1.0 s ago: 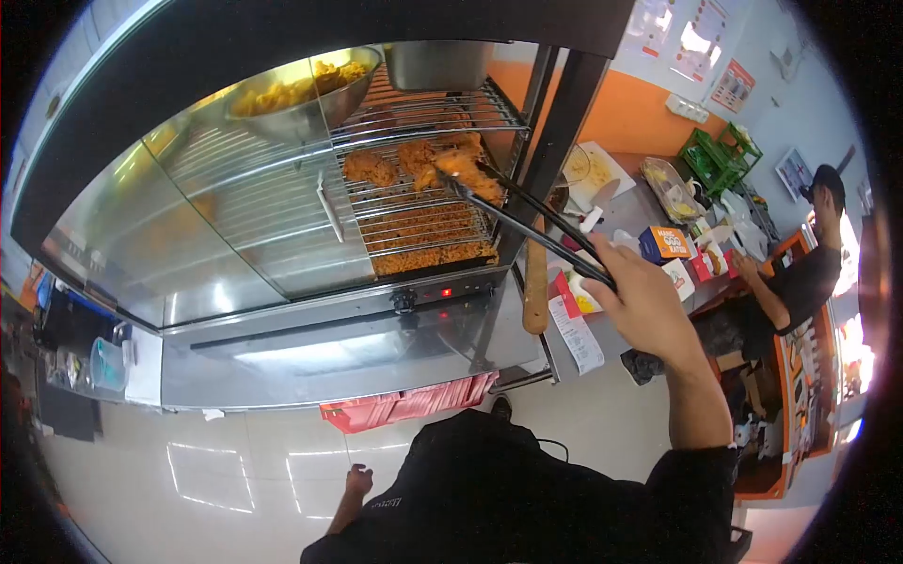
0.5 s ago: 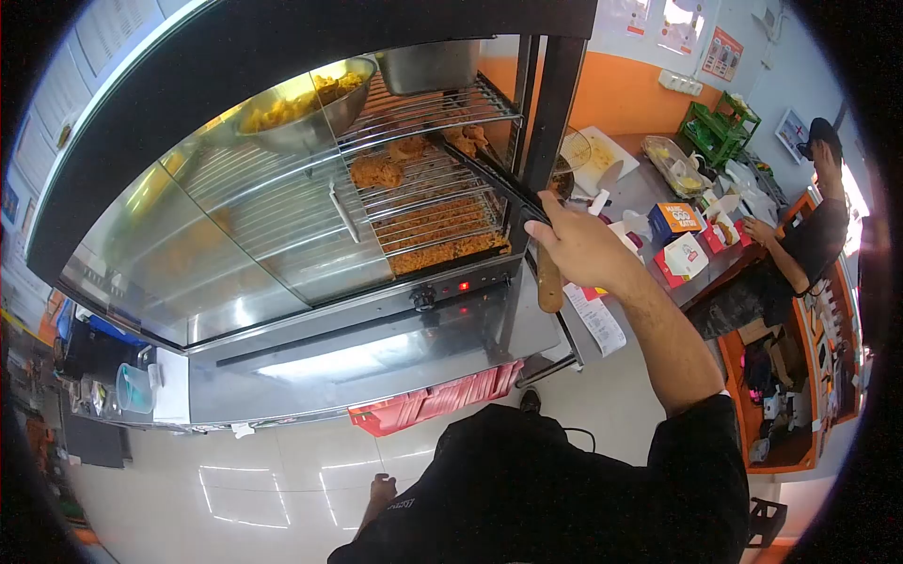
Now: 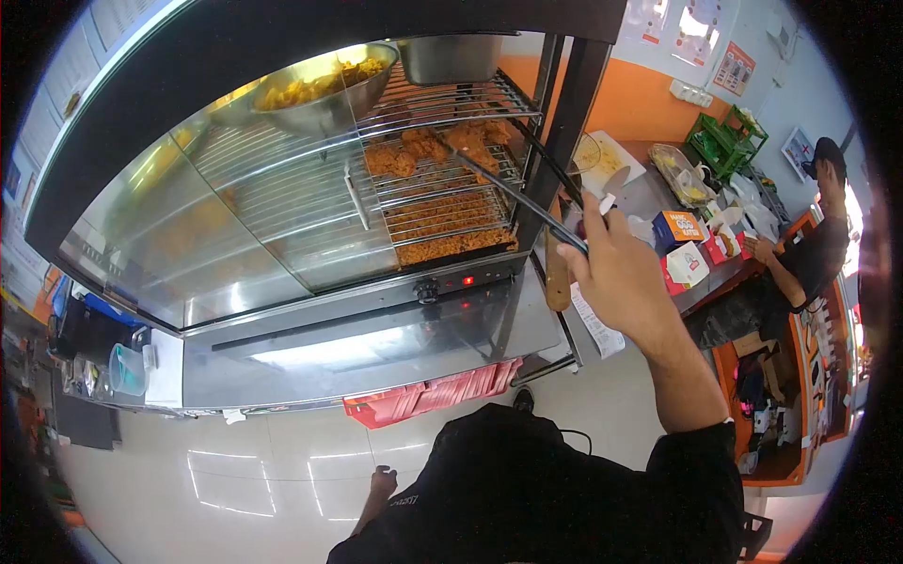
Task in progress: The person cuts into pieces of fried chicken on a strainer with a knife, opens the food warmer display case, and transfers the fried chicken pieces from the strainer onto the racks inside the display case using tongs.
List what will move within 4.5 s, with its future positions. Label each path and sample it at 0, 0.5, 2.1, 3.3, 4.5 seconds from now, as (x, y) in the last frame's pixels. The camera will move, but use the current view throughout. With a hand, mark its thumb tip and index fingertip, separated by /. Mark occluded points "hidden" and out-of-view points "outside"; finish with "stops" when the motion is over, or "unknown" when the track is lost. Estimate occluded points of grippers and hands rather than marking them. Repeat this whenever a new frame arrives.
black tongs: (533, 186) (501, 171) (676, 199) (622, 150) (556, 231)
large fried chicken piece: (471, 148) (460, 151) (447, 152) stops
small fried chicken piece: hidden hidden (569, 135) (581, 124) (490, 141)
left hand: (394, 473)/(391, 470) (404, 480)/(397, 471) (406, 463)/(399, 457) (440, 459)/(430, 456) (396, 266)/(377, 235)
right hand: (572, 253)/(594, 202) (567, 216)/(555, 161) (705, 249)/(711, 220) (656, 176)/(650, 180) (606, 257)/(581, 264)

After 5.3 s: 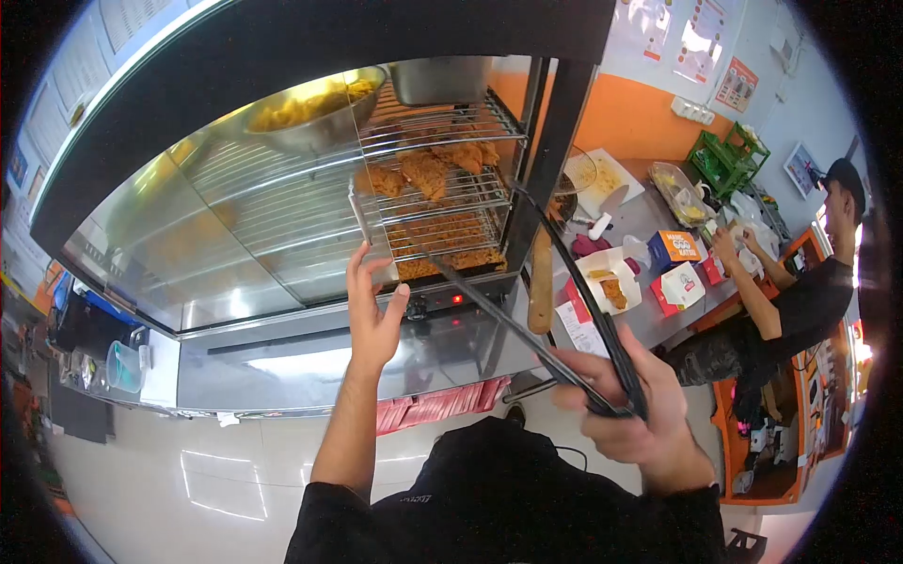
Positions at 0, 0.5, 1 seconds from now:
black tongs: (564, 321) (684, 266) (681, 195)
sliding glass door: (303, 204) (411, 171) (448, 163)
wire strainer with wooden handle: (546, 228) (546, 228) (551, 204)
left hand: (408, 287)/(391, 261) (508, 262)/(499, 242) (566, 281)/(547, 277)
right hand: (629, 322)/(552, 347) (719, 292)/(681, 286) (694, 228)/(685, 230)

